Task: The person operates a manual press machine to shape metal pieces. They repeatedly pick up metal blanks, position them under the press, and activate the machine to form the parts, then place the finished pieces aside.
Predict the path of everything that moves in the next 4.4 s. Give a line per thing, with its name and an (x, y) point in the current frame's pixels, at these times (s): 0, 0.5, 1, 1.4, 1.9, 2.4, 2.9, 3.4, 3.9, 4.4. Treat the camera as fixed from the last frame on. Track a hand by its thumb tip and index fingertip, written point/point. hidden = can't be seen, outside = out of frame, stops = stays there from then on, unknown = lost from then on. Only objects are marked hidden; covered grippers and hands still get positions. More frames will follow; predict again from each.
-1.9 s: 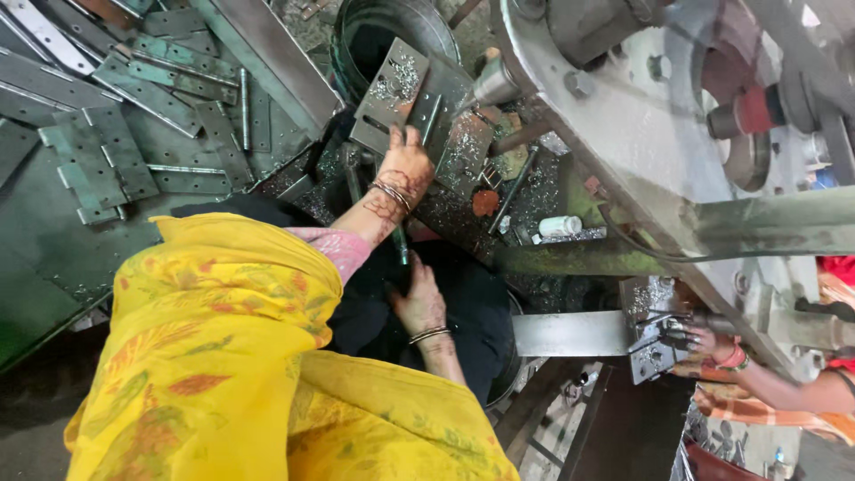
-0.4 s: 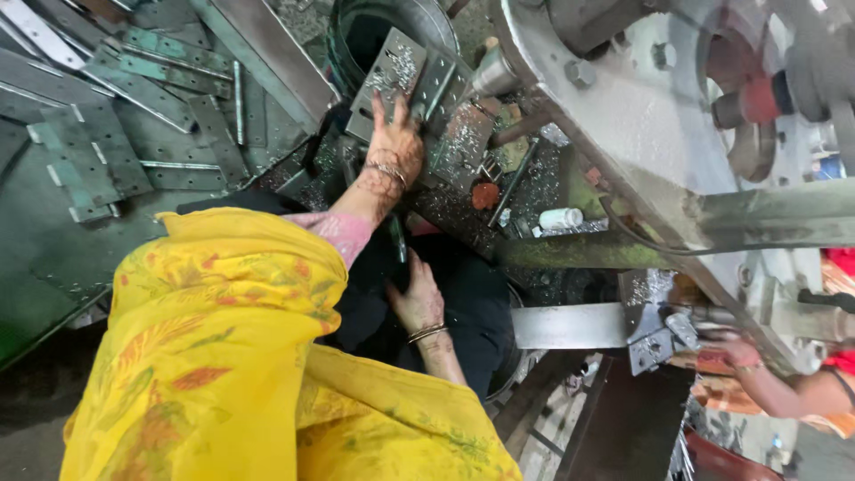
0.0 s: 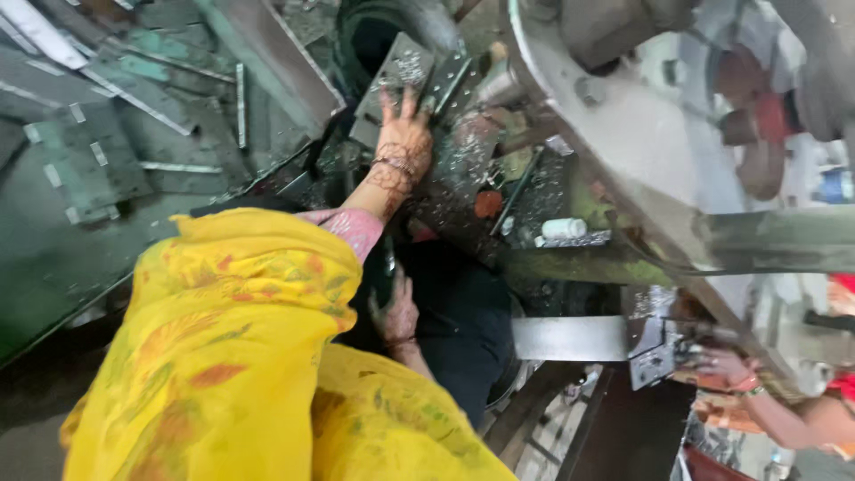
bent metal press lever: (389, 261) (397, 239) (389, 237) (392, 236) (397, 236) (399, 239) (383, 248) (396, 237) (397, 236) (385, 248)
folded steel hinge: (114, 151) (114, 151) (82, 154) (139, 148) (418, 136) (420, 126) (421, 117) (423, 110) (424, 109) (427, 104)
left hand: (421, 141)/(422, 120) (280, 101)/(276, 81) (104, 157)/(72, 135) (182, 137)/(135, 117) (400, 163)/(400, 137) (399, 176)/(407, 165) (407, 170)/(409, 162) (407, 157)/(403, 142) (414, 162)/(404, 149) (414, 159)/(407, 152)
right hand: (369, 291)/(398, 261) (391, 282)/(412, 246) (386, 279)/(409, 245) (386, 277)/(408, 242) (387, 278)/(409, 244) (386, 283)/(409, 246) (365, 286)/(391, 254) (384, 281)/(407, 245) (387, 279)/(409, 241) (366, 287)/(393, 253)

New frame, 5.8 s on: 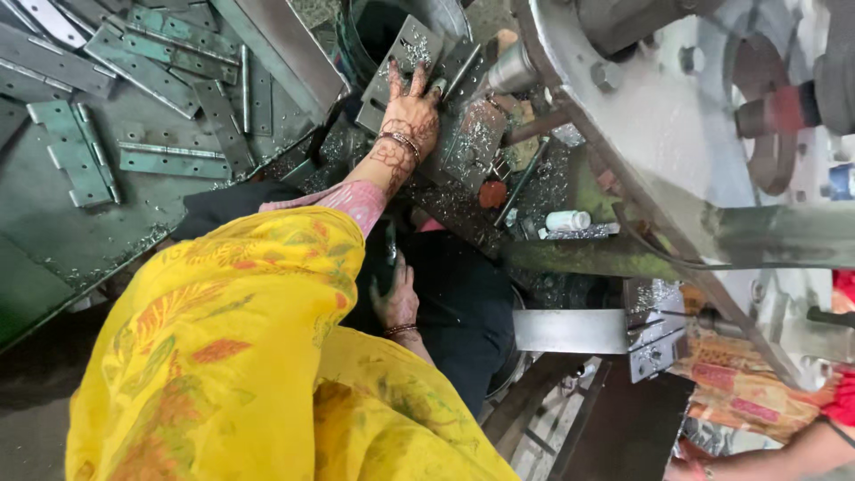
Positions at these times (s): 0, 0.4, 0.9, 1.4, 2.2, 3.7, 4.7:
bent metal press lever: (391, 246) (403, 232) (405, 232) (408, 229) (407, 225) (391, 240) (398, 236)
folded steel hinge: (460, 73) (441, 98) (439, 117) (480, 163) (436, 113) (453, 83) (455, 67)
left hand: (428, 128)/(432, 111) (413, 166)/(409, 152) (425, 176)/(424, 163) (436, 131)/(443, 115) (411, 158)/(415, 144) (431, 130)/(429, 118) (424, 130)/(431, 107)
right hand: (368, 283)/(397, 250) (393, 278)/(414, 240) (393, 269)/(417, 239) (483, 192)/(499, 182) (395, 267)/(425, 228) (374, 279)/(405, 243) (379, 277)/(408, 244)

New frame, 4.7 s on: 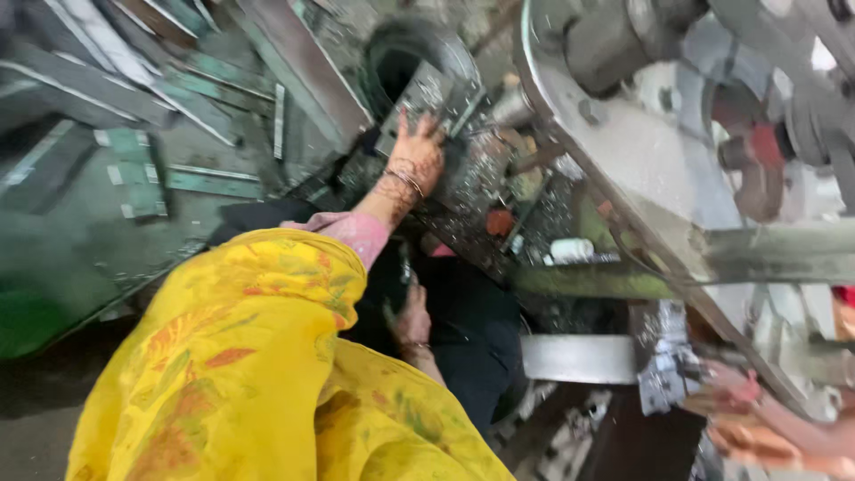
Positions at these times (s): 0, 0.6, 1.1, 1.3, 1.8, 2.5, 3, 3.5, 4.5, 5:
bent metal press lever: (405, 265) (404, 250) (400, 247) (400, 246) (399, 248) (402, 249) (406, 249) (408, 248) (405, 250) (391, 255)
folded greenish steel hinge: (139, 171) (139, 171) (139, 171) (139, 171) (128, 168) (139, 164) (344, 153) (425, 158) (427, 152) (430, 150)
greenish notched hinge leaf: (118, 175) (98, 180) (83, 195) (57, 224) (35, 242) stops
left hand: (432, 166)/(439, 145) (173, 208)/(143, 186) (140, 209)/(97, 184) (114, 250)/(79, 228) (151, 202)/(130, 184) (155, 186)/(106, 170) (356, 167)/(345, 136) (409, 202)/(424, 190) (405, 198)/(406, 182) (404, 196)/(405, 186)
right hand: (386, 304)/(414, 272) (394, 295)/(418, 259) (392, 291)/(417, 257) (392, 292)/(415, 256) (391, 292)/(417, 257) (393, 293)/(417, 258) (389, 293)/(415, 258) (388, 289)/(417, 252) (385, 290)/(414, 254) (366, 296)/(398, 262)

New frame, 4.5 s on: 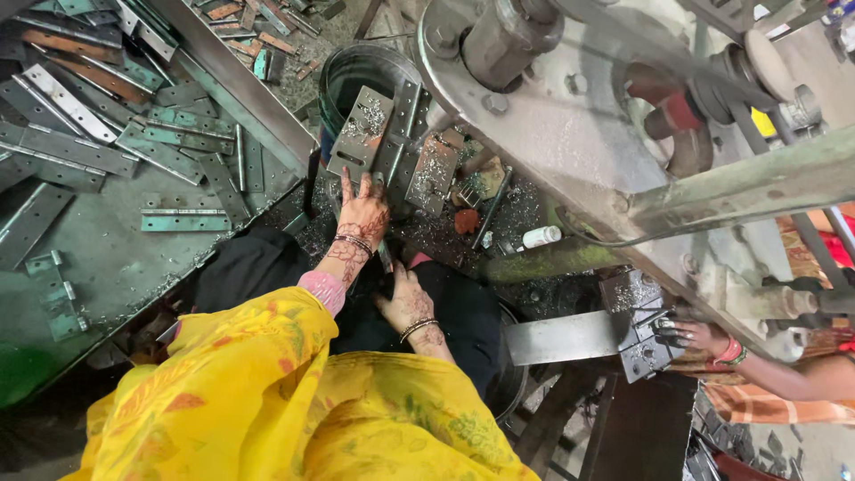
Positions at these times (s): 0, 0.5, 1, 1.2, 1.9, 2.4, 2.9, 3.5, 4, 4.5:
bent metal press lever: (386, 258) (377, 264) (370, 272) (374, 272) (373, 267) (372, 271) (378, 260) stops
folded greenish steel hinge: (393, 166) (394, 161) (395, 146) (397, 148) (407, 137) (410, 128) (398, 143) (388, 185) (414, 197) (392, 183)
left hand: (381, 211)/(380, 197) (378, 209)/(379, 200) (381, 195)/(383, 182) (381, 194)/(385, 179) (389, 184)/(391, 172) (391, 170)/(393, 156) (382, 198)/(380, 186) (370, 221)/(377, 209) (378, 186)/(386, 168) (372, 222)/(381, 195)
right hand: (375, 299)/(397, 261) (362, 309)/(387, 273) (361, 313)/(386, 278) (361, 316)/(386, 280) (364, 310)/(388, 275) (358, 314)/(382, 283) (370, 305)/(391, 271) (374, 299)/(393, 268) (437, 222)/(447, 213) (392, 230)/(392, 207)

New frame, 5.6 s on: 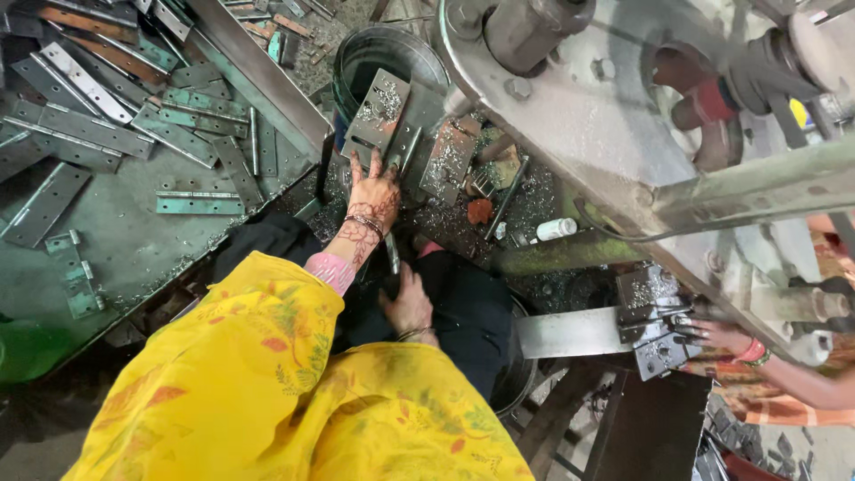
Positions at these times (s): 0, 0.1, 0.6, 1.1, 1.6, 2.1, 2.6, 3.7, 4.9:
folded greenish steel hinge: (407, 151) (410, 149) (412, 143) (416, 137) (418, 130) (415, 132) (411, 138) (429, 111) (411, 113)
left hand: (392, 195)/(394, 177) (392, 195)/(393, 180) (395, 180)/(394, 171) (406, 185)/(400, 175) (412, 181)/(406, 172) (417, 187)/(406, 177) (412, 185)/(405, 178) (407, 158)/(410, 144) (197, 227)/(202, 211)

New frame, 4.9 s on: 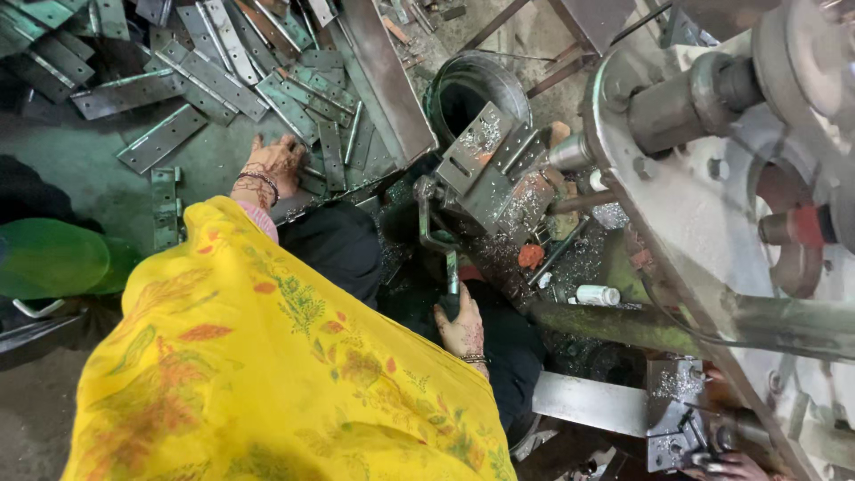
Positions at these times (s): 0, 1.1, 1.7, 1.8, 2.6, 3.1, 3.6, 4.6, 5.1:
bent metal press lever: (452, 267) (444, 259) (448, 263) (445, 262) (433, 261) (436, 261) (423, 276) (429, 267) (418, 273)
folded greenish steel hinge: (299, 174) (452, 171) (491, 181) (491, 179) (494, 171) (495, 162) (496, 170) (490, 161) (491, 158)
left hand: (275, 191)/(283, 177) (427, 184)/(431, 152) (437, 212)/(450, 197) (436, 208)/(446, 195) (448, 189)/(463, 171) (445, 182)/(466, 169) (448, 184)/(474, 167) (450, 173)/(463, 158) (450, 172)/(463, 160)
right hand: (437, 308)/(461, 280) (420, 299)/(451, 273) (424, 298)/(454, 275) (422, 297)/(449, 276) (411, 300)/(438, 279) (412, 300)/(442, 277) (404, 302)/(433, 285) (405, 302)/(433, 283) (397, 302)/(426, 283)

